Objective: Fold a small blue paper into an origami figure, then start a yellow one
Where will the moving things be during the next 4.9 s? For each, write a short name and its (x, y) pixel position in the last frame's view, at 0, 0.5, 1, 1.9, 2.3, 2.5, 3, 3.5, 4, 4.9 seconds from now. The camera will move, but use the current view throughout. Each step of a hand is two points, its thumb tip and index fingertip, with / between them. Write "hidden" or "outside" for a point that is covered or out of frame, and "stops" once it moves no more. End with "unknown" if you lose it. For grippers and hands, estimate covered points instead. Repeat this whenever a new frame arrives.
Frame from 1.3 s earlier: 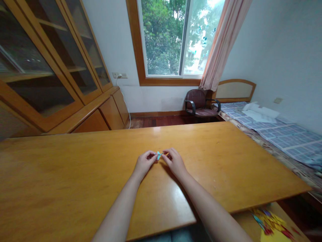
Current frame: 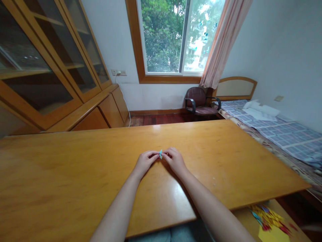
small blue origami figure: (160, 155) (160, 154) (160, 155) (159, 154) (161, 154) (163, 151) (168, 144) (163, 148) (160, 153) (159, 153)
right hand: (162, 154)/(161, 156) (162, 153)/(161, 154) (162, 154)/(161, 155) (162, 155)/(160, 156) (163, 153)/(162, 155) (165, 151)/(164, 153) (170, 142)/(169, 143) (165, 147)/(165, 148) (162, 151)/(161, 152) (161, 153)/(160, 153)

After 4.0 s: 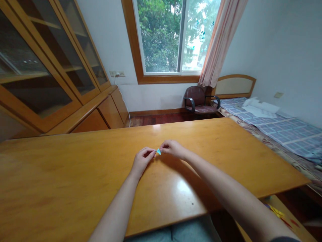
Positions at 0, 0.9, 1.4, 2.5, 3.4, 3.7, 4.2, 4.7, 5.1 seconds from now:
small blue origami figure: (158, 152) (158, 153) (157, 152) (164, 151) (169, 151) (202, 143) (213, 145) stops
left hand: (155, 152)/(155, 153) (156, 152)/(156, 153) (155, 152)/(155, 154) (155, 153)/(155, 151) (154, 152)/(155, 150) (155, 152)/(155, 151) (164, 165)/(163, 148) (159, 177)/(159, 156) (159, 177)/(160, 156)
right hand: (161, 150)/(161, 151) (160, 152)/(159, 153) (161, 153)/(160, 151) (170, 151)/(169, 152) (174, 152)/(174, 153) (207, 144)/(207, 147) (184, 160)/(182, 147) (162, 178)/(160, 156) unknown

